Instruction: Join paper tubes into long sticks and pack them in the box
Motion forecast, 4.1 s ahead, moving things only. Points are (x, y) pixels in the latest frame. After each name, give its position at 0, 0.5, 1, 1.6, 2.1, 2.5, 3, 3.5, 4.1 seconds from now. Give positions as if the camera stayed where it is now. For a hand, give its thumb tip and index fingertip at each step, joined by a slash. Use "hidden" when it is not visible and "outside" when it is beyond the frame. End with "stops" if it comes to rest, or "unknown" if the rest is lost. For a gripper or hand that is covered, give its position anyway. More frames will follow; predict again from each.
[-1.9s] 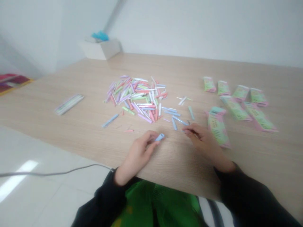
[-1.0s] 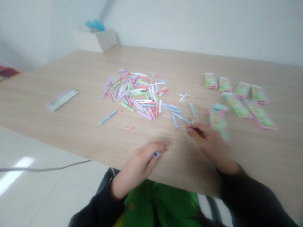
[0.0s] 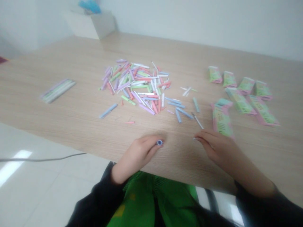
blue pen tube: (160, 143) (168, 145) (170, 146) (159, 134) (163, 141) (163, 141) (160, 135) (161, 133) (158, 126)
small blue plug: (195, 138) (179, 142) hidden hidden hidden hidden hidden hidden hidden
left hand: (162, 146)/(166, 143) (169, 148)/(169, 147) (172, 150)/(175, 147) (164, 130)/(170, 129) (167, 143)/(169, 142) (163, 141)/(164, 141) (164, 136)/(161, 138) (165, 132)/(161, 138) (162, 124)/(158, 128)
right hand: (199, 136)/(193, 139) (189, 144)/(177, 148) (180, 146)/(164, 144) (185, 139)/(179, 129) (176, 134)/(167, 129) (172, 143)/(167, 142) (173, 145)/(168, 143) (172, 141)/(170, 145) (175, 134)/(173, 136)

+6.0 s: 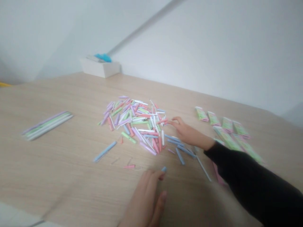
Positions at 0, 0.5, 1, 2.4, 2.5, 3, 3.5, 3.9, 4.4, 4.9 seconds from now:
blue pen tube: (162, 171) (151, 170) (159, 166) stops
pink pen tube: hidden (162, 120) hidden (204, 129) (205, 132) (205, 139) (214, 164) (180, 175) (184, 180) (184, 183)
open pink and green box: (219, 172) (219, 172) (219, 172) (219, 172) (219, 172) (219, 172) (219, 172) (230, 166) (234, 158) (232, 158)
left hand: (158, 191)/(166, 177) (145, 183)/(153, 175) (157, 187)/(166, 174) (160, 187)/(167, 175) (160, 187)/(166, 175) (159, 187)/(166, 174) (180, 182)/(184, 175) (180, 165)/(188, 174) (178, 167)/(190, 178) (185, 173)/(191, 183)
right hand: (179, 130)/(167, 124) (167, 120)/(166, 122) unknown

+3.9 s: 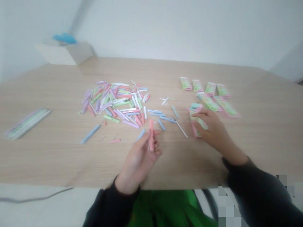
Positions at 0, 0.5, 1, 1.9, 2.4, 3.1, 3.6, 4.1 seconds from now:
pink pen tube: (151, 136) (153, 138) (150, 139) (155, 141) (147, 138) (122, 143) (122, 144) (128, 145)
open pink and green box: (198, 121) (210, 116) (208, 116) (210, 120) stops
small metal spring: hidden hidden hidden (174, 118) (174, 118) (142, 136) (138, 138) (143, 141)
left hand: (152, 129)/(157, 133) (151, 130)/(156, 134) (150, 132)/(155, 138) (156, 146)/(157, 153) (151, 141)/(152, 143) (141, 136)/(146, 138) (138, 137)/(140, 143) (142, 141)/(144, 141)
right hand: (192, 124)/(188, 120) (208, 126)/(209, 119) (204, 125)/(208, 117) (177, 118)/(175, 119) (177, 116)/(175, 119) (140, 136)/(146, 132) (151, 119)/(147, 121) (145, 119)/(144, 123)

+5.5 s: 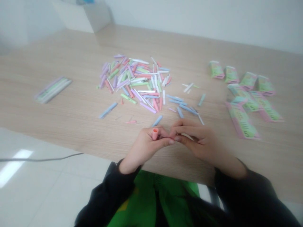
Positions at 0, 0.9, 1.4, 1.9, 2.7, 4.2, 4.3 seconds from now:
pink pen tube: (155, 134) (170, 131) (170, 129) (164, 125) (130, 121) (138, 119) (137, 118)
small pink plug: (174, 139) (176, 126) hidden hidden hidden hidden hidden
left hand: (176, 141)/(172, 144) (172, 131)/(177, 144) (173, 129)/(175, 144) (169, 117)/(175, 130) (129, 120)/(138, 135) (138, 115)/(141, 131) (137, 115)/(142, 130)
right hand: (174, 136)/(170, 141) (180, 123)/(172, 127) (177, 128)/(174, 131) (183, 124)/(179, 122) (174, 98)/(170, 99) unknown

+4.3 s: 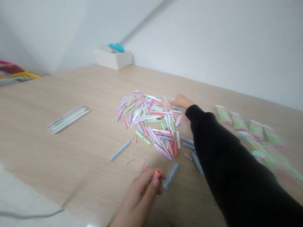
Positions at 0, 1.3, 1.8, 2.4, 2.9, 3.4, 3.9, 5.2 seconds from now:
pink pen tube: (157, 175) (176, 215) (100, 198) (96, 193) (135, 192) (165, 193) (169, 193) (167, 192)
white pen refill: hidden (181, 222) (106, 180) (101, 175) (139, 178) (168, 181) (172, 182) (170, 182)
white pen refill: (224, 180) (224, 180) (224, 180) (224, 180) (224, 180) (224, 180) (224, 180) (238, 185)
left hand: (160, 174)/(161, 192) (181, 220)/(185, 221) (106, 189)/(109, 203) (99, 185)/(102, 199) (137, 186)/(136, 206) (170, 189)/(164, 212) (173, 190)/(167, 212) (171, 189)/(165, 209)

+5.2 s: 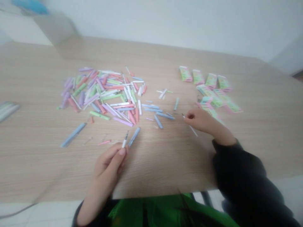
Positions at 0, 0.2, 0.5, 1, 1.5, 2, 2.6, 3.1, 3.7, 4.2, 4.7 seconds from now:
pink pen tube: (122, 151) (122, 151) (124, 151) (132, 154) (135, 153) (138, 154) (143, 155) (140, 154) (130, 155) (113, 154) (104, 151)
white pen refill: (125, 143) (125, 143) (127, 142) (136, 146) (138, 145) (142, 146) (149, 148) (145, 147) (134, 147) (116, 146) (106, 138)
white pen refill: (191, 126) (192, 129) (190, 120) hidden hidden hidden (183, 117) stops
small metal spring: hidden hidden (175, 114) (175, 114) (175, 117) (173, 117) (157, 141) (150, 142) (138, 139) (118, 137) (103, 130)
left hand: (124, 147)/(123, 163) (125, 147)/(123, 163) (126, 148)/(124, 163) (133, 151)/(132, 166) (136, 151)/(134, 166) (140, 152)/(137, 166) (145, 153)/(141, 167) (143, 152)/(140, 166) (133, 153)/(132, 167) (115, 151)/(114, 168) (105, 145)/(107, 159)
right hand: (184, 119)/(188, 124) (185, 121)/(193, 127) (186, 115)/(188, 119) (180, 115)/(178, 114) (177, 118)/(176, 121) (175, 117)/(175, 120) (162, 136)/(160, 141) (170, 124)/(166, 126) (179, 114)/(175, 114) (151, 113)/(149, 114) (131, 113)/(137, 120)

